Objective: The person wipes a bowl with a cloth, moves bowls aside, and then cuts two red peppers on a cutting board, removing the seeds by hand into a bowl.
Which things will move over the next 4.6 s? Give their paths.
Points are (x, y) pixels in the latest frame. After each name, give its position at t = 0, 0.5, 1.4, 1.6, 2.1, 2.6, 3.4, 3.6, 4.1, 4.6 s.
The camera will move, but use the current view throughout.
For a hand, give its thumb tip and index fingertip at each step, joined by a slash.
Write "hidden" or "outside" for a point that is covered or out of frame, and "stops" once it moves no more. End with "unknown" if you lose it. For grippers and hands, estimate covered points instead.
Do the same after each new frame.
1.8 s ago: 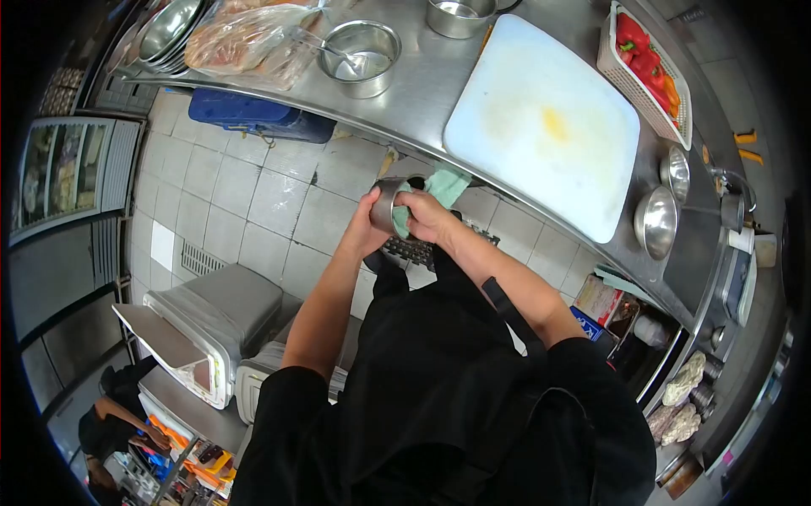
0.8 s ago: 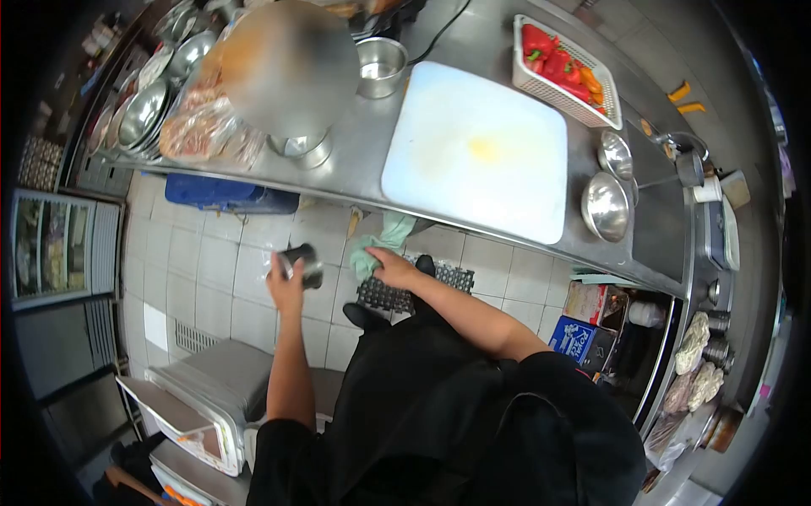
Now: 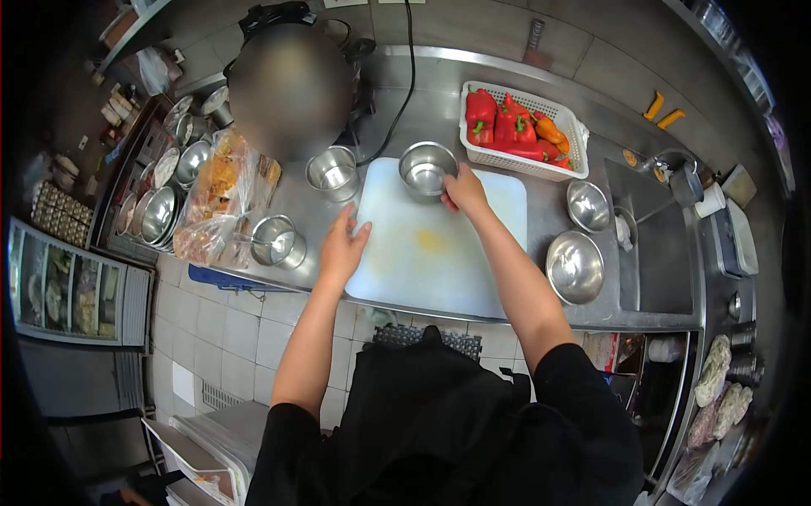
small straight-sided steel bowl: (427, 171) (346, 157) (303, 165) stops
small straight-sided steel bowl: (332, 172) (323, 229) (296, 207) stops
large round steel mixing bowl: (574, 267) (574, 267) (574, 267) (574, 267) (574, 267) (574, 267) (574, 267) (574, 267) (573, 267) (593, 262)
steel cleaver: (535, 46) (535, 46) (535, 46) (535, 46) (535, 46) (535, 46) (575, 105) (589, 131) (442, 238) (455, 253)
left hand: (368, 227)/(351, 205) (335, 255)/(326, 255) (307, 247)/(302, 233) (317, 254)/(316, 246) (495, 190)/(491, 186) (543, 35)/(518, 29) unknown
right hand: (446, 179)/(449, 174) (362, 153)/(368, 149) (424, 230)/(420, 237) (530, 247)/(522, 257) (618, 291)/(609, 290) (601, 299)/(598, 300) unknown

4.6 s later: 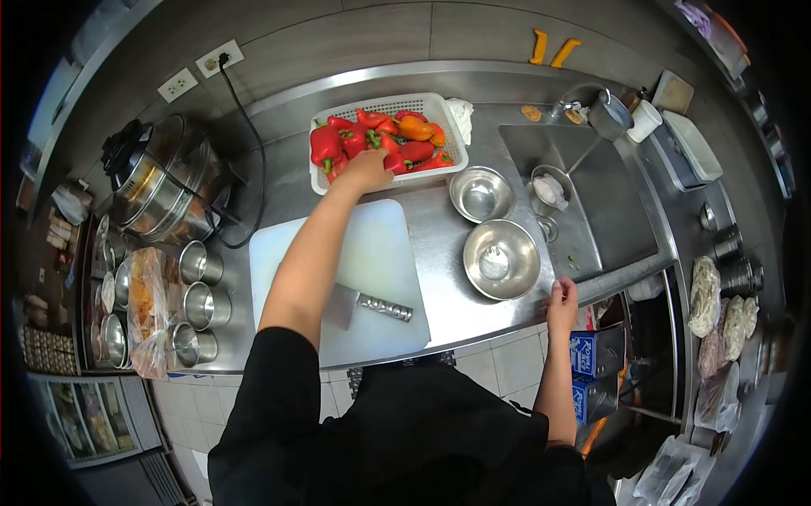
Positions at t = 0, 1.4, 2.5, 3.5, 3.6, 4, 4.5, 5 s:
steel cleaver: (345, 304) (387, 283) (389, 321) (347, 278) (360, 278) (419, 279) (422, 284) (414, 282)
long red pepper: (388, 164) (307, 310) (337, 315) (331, 318) (326, 323) (331, 322) (338, 322) (327, 307)
left hand: (389, 173)/(384, 152) (325, 321)/(319, 298) (362, 309)/(353, 293) (358, 311)/(350, 294) (351, 313)/(343, 295) (380, 278)/(378, 263) (409, 247)/(399, 226) (324, 315)/(332, 300)
right hand: (555, 283)/(559, 278) (410, 326)/(419, 316) (437, 372)/(444, 363) (387, 323)/(391, 312) (397, 326)/(401, 315) (434, 329)/(444, 321) stops

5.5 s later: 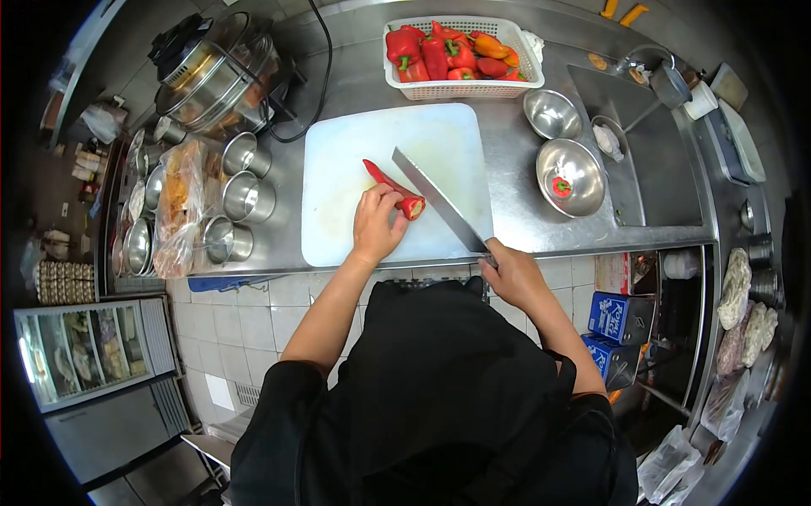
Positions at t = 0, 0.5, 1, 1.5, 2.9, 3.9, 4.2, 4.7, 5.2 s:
steel cleaver: (438, 201) (431, 215) (419, 206) (399, 184) (456, 144) stops
long red pepper: (395, 191) (396, 189) (394, 185) (393, 184) (420, 186) (564, 179) stops
left hand: (400, 214)/(399, 198) (402, 210)/(399, 196) (403, 210)/(399, 194) (403, 210)/(399, 194) (403, 188)/(401, 179) (556, 177)/(549, 170) (554, 177)/(547, 171) (558, 175)/(554, 171) (558, 172)/(556, 169)
right hand: (483, 262)/(492, 253) (481, 267)/(489, 259) (463, 258)/(470, 249) (441, 238)/(447, 228) (461, 196)/(463, 168) (578, 175)/(574, 153) (582, 176)/(577, 162) (568, 181)/(573, 172) (571, 176)/(576, 171)

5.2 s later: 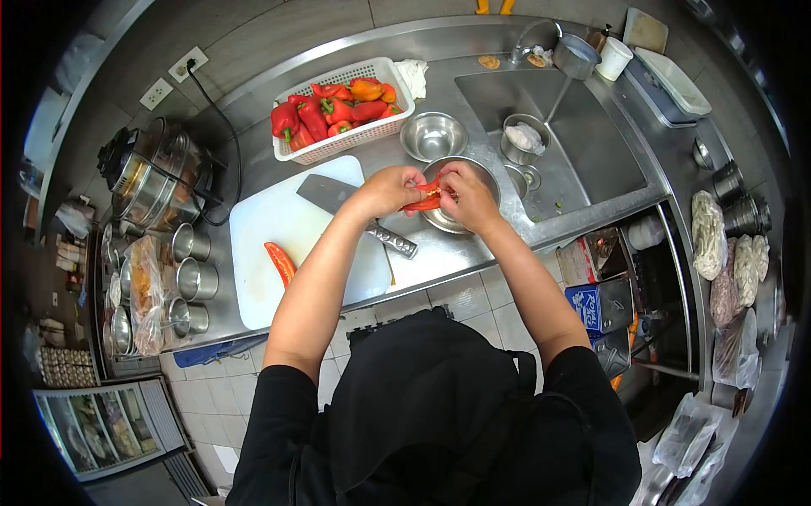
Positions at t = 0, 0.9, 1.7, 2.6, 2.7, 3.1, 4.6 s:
long red pepper: (424, 197) (427, 196) (432, 193) (436, 187) (433, 186) (441, 187) (440, 183)
left hand: (424, 195)/(424, 192) (423, 196)/(421, 194) (420, 195)/(419, 191) (418, 198)/(426, 189) (420, 197)/(426, 189) (424, 196)/(430, 187) (441, 176)/(438, 185)
right hand: (444, 194)/(446, 187) (442, 195)/(445, 190) (462, 192)/(460, 184) (460, 185)/(461, 178) (450, 187)/(452, 181) (462, 183)/(466, 177) (470, 145)/(465, 144)

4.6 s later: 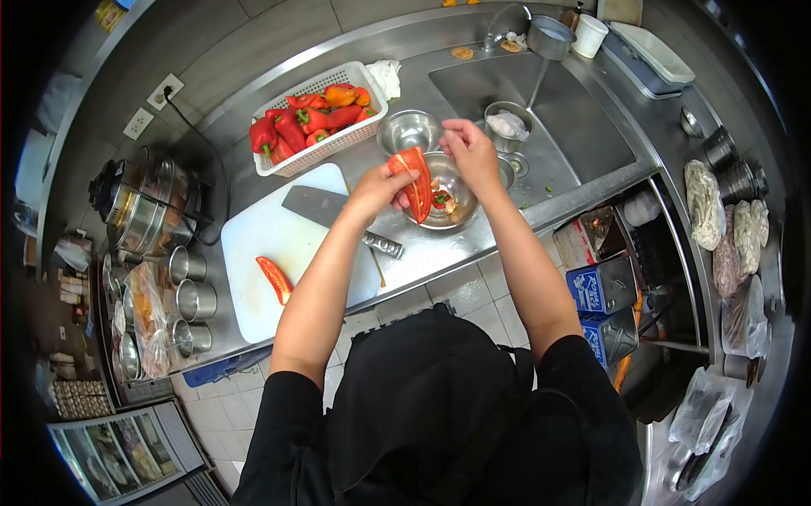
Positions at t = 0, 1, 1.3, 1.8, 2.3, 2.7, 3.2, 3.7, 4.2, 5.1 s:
long red pepper: (413, 181) (401, 156) (398, 153) (401, 158) (310, 167) (232, 262) (229, 274) stops
red pepper half: (275, 278) (275, 278) (275, 278) (275, 278) (275, 278) (275, 278) (274, 275) (284, 252) (337, 210) (404, 171)
left hand: (416, 173)/(414, 183) (389, 150)/(402, 155) (381, 147)/(398, 153) (379, 151)/(402, 156) (278, 173)/(300, 170) (214, 275)/(228, 267) (276, 280)/(280, 286) (276, 254)/(290, 258) (336, 214)/(350, 211) (398, 172)/(409, 172)
right hand: (442, 139)/(438, 138) (436, 173)/(429, 168) (437, 173)/(429, 170) (437, 166)/(431, 153) (458, 190)/(454, 181) (381, 243)/(376, 237) (281, 297)/(294, 282) (304, 263)/(313, 251) (362, 218)/(358, 203) (446, 171)/(444, 169)

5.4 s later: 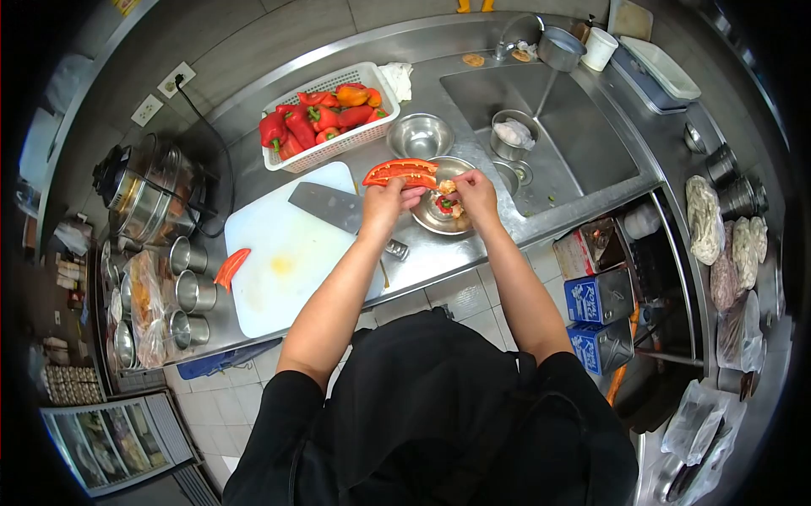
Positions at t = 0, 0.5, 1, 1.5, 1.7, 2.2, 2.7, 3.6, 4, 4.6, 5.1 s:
red pepper half: (402, 173) (406, 180) (412, 184) (409, 181) (404, 181) (412, 182) (408, 179) (428, 185) (426, 194) (412, 209) (405, 219)
left hand: (400, 175)/(410, 176) (410, 185)/(418, 188) (414, 189)/(422, 189) (407, 185)/(415, 196) (406, 185)/(413, 192) (408, 186)/(413, 184) (404, 186)/(409, 187) (422, 205)/(417, 183) (414, 207)/(419, 192) (397, 213)/(402, 213) (400, 208)/(401, 214)
right hand: (455, 179)/(454, 180) (427, 179)/(434, 172) (437, 183)/(438, 179) (445, 181)/(448, 179) (435, 183)/(438, 179) (436, 185)/(438, 183) (451, 197)/(442, 186) (434, 189)/(440, 190) (439, 181)/(444, 183) (446, 186)/(445, 181) (421, 214)/(416, 205)

